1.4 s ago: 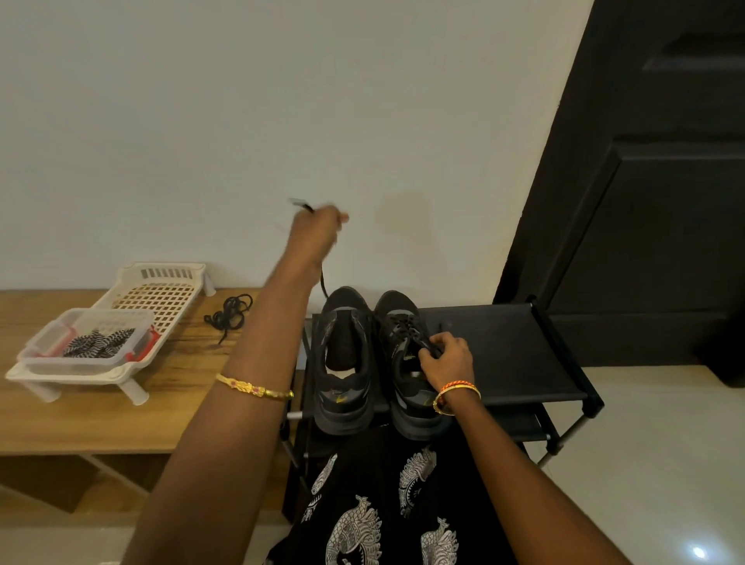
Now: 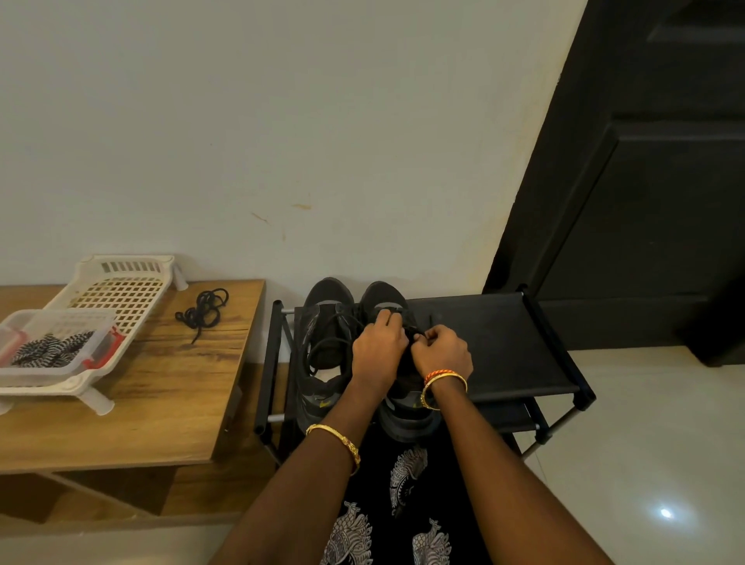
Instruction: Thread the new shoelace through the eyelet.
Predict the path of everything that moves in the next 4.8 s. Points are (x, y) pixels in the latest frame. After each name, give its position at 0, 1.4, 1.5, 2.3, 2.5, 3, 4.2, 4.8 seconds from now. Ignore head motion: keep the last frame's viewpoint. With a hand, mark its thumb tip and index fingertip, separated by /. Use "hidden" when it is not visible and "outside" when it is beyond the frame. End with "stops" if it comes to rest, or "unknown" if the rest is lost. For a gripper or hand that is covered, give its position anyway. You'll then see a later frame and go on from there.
black shoelace: (409, 331) (412, 333) (413, 331) (404, 309) (410, 332) (402, 313) (393, 326) (402, 327)
left hand: (401, 327)/(395, 325) (404, 328)/(403, 330) (410, 333)/(407, 335) (408, 311)/(408, 314) (412, 336)/(412, 337) (386, 287)/(391, 290) (390, 340)/(382, 339) (386, 344)/(385, 343)
right hand: (420, 336)/(423, 342) (420, 335)/(424, 341) (421, 336)/(423, 341) (421, 337)/(424, 341) (421, 338)/(424, 340) (420, 336)/(424, 341) (404, 334)/(405, 331) (438, 317)/(434, 324)

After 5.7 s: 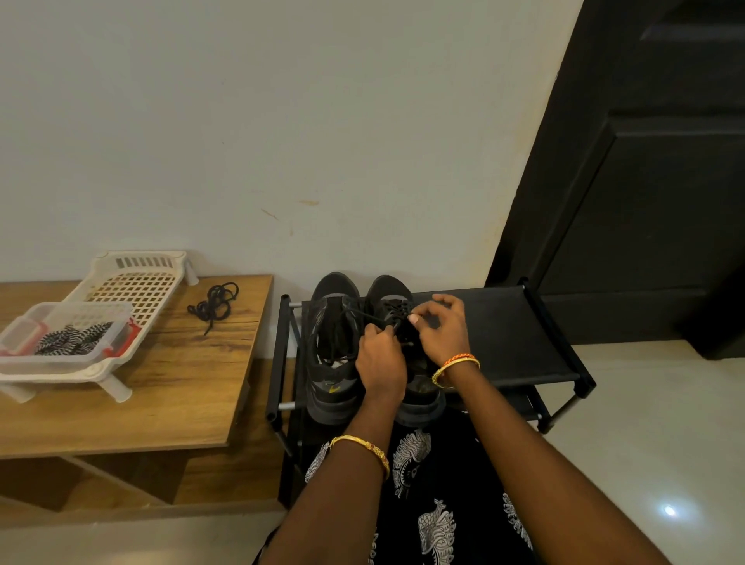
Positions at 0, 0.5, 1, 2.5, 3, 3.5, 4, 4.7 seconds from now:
black shoelace: (397, 317) (395, 319) (400, 317) (427, 325) (400, 321) (412, 314) stops
left hand: (390, 335)/(389, 335) (392, 336)/(391, 340) (390, 335)/(389, 336) (390, 336)/(389, 336) (392, 334)/(389, 335) (405, 314)/(403, 304) (393, 306)/(390, 307) (411, 319)/(412, 327)
right hand: (415, 313)/(414, 312) (403, 331)/(405, 333) (418, 307)/(412, 310) (462, 279)/(465, 292) (411, 330)/(420, 327) (421, 315)/(426, 325) stops

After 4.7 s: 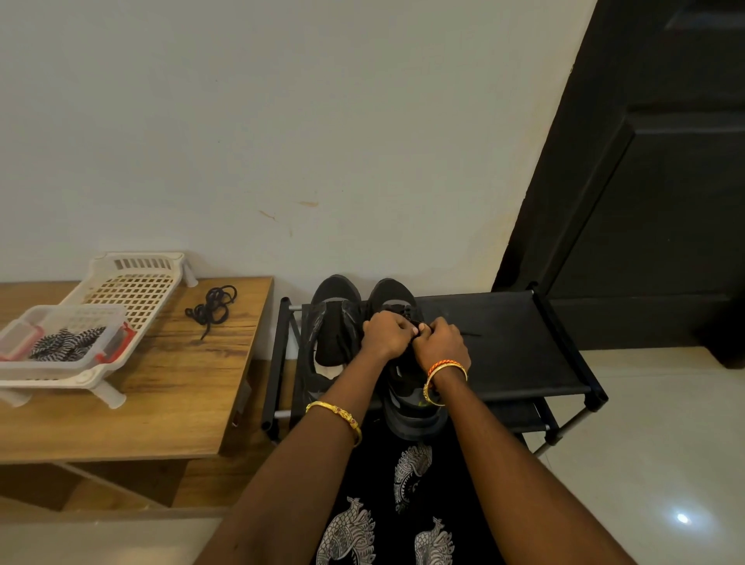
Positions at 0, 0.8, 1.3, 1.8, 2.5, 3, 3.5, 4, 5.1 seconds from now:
black and grey sneaker: (405, 362) (406, 363) (404, 362) (405, 361) (405, 362) (410, 363) (404, 361) (417, 373) (410, 364)
black shoelace: (412, 322) (416, 323) (410, 317) (409, 306) (413, 311) (413, 326) (395, 311) (400, 322) (394, 319)
left hand: (413, 326)/(414, 334) (412, 319)/(411, 327) (424, 311)/(423, 317) (416, 308)/(408, 302) (401, 295)/(400, 292) (412, 327)/(414, 327) (370, 291)/(380, 301) (407, 348)/(402, 342) (388, 350)/(395, 332)
right hand: (424, 325)/(429, 332) (424, 326)/(429, 333) (425, 326)/(430, 332) (423, 328)/(429, 335) (420, 328)/(427, 339) (421, 329)/(427, 339) (423, 328)/(429, 339) (418, 336)/(425, 331) (409, 317)/(412, 320)

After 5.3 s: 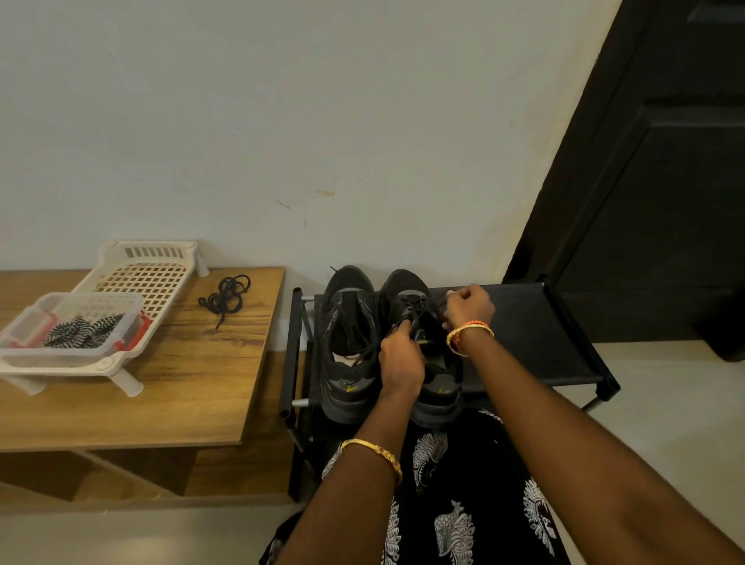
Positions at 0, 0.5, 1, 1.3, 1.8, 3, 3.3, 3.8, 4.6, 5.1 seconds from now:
left hand: (404, 339)/(410, 322) (406, 337)/(409, 320) (403, 340)/(407, 320) (404, 339)/(410, 323) (402, 339)/(406, 319) (402, 339)/(407, 325) (404, 338)/(407, 328) (403, 337)/(406, 328) (418, 310)/(419, 301) (404, 299)/(401, 304)
right hand: (454, 300)/(449, 302) (416, 320)/(419, 316) (450, 283)/(450, 284) (419, 311)/(419, 314) (426, 311)/(427, 311) (444, 303)/(448, 308) (417, 321)/(419, 314) (427, 326)/(440, 337) (429, 318)/(434, 319) (432, 315)/(435, 320)

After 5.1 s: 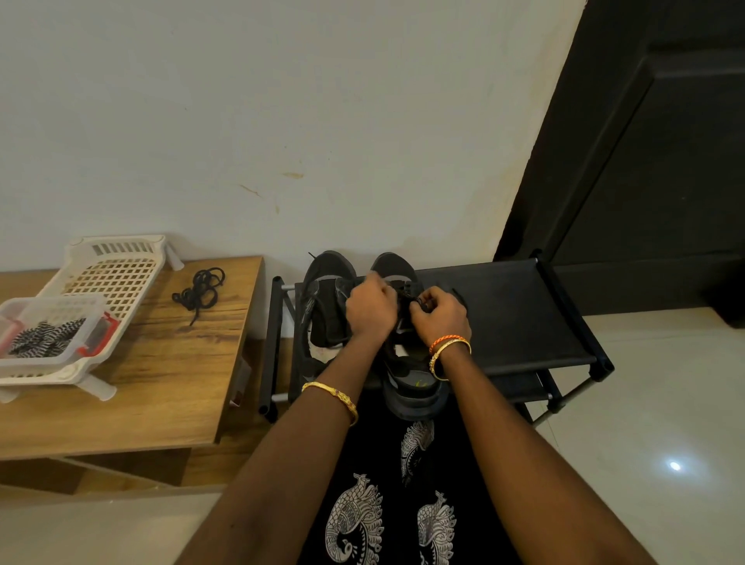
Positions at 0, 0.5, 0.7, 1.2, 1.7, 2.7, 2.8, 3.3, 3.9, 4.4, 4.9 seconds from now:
black and grey sneaker: (406, 337) (413, 341) (414, 338) (406, 335) (414, 339) (408, 338) (407, 340) (405, 335) (406, 335) (410, 337) (421, 346)
left hand: (383, 286)/(381, 290) (405, 296)/(401, 284) (403, 295)/(399, 288) (364, 271)/(365, 269) (406, 298)/(402, 298) (402, 296)/(396, 294) (398, 294)/(396, 292) (396, 282)/(394, 284) (381, 284)/(382, 276) (410, 300)/(406, 294) (406, 318)/(399, 292)

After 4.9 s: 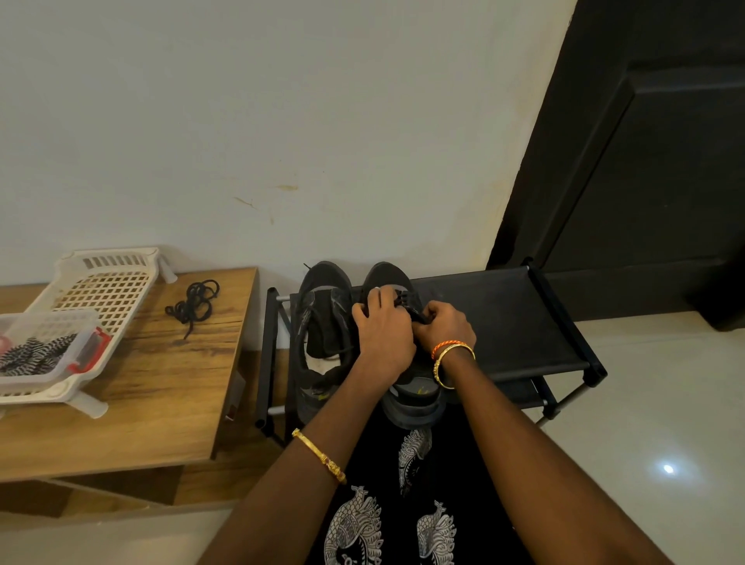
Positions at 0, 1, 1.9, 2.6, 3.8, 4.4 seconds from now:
black and grey sneaker: (418, 355) (407, 345) stops
black shoelace: (404, 301) (388, 301) stops
left hand: (403, 328)/(395, 302) (384, 319)/(383, 311) stops
right hand: (416, 321)/(421, 325) (403, 296)/(405, 299) (403, 303)/(401, 305) (399, 309)/(398, 304) (410, 304)/(407, 304) (403, 303)/(402, 303)

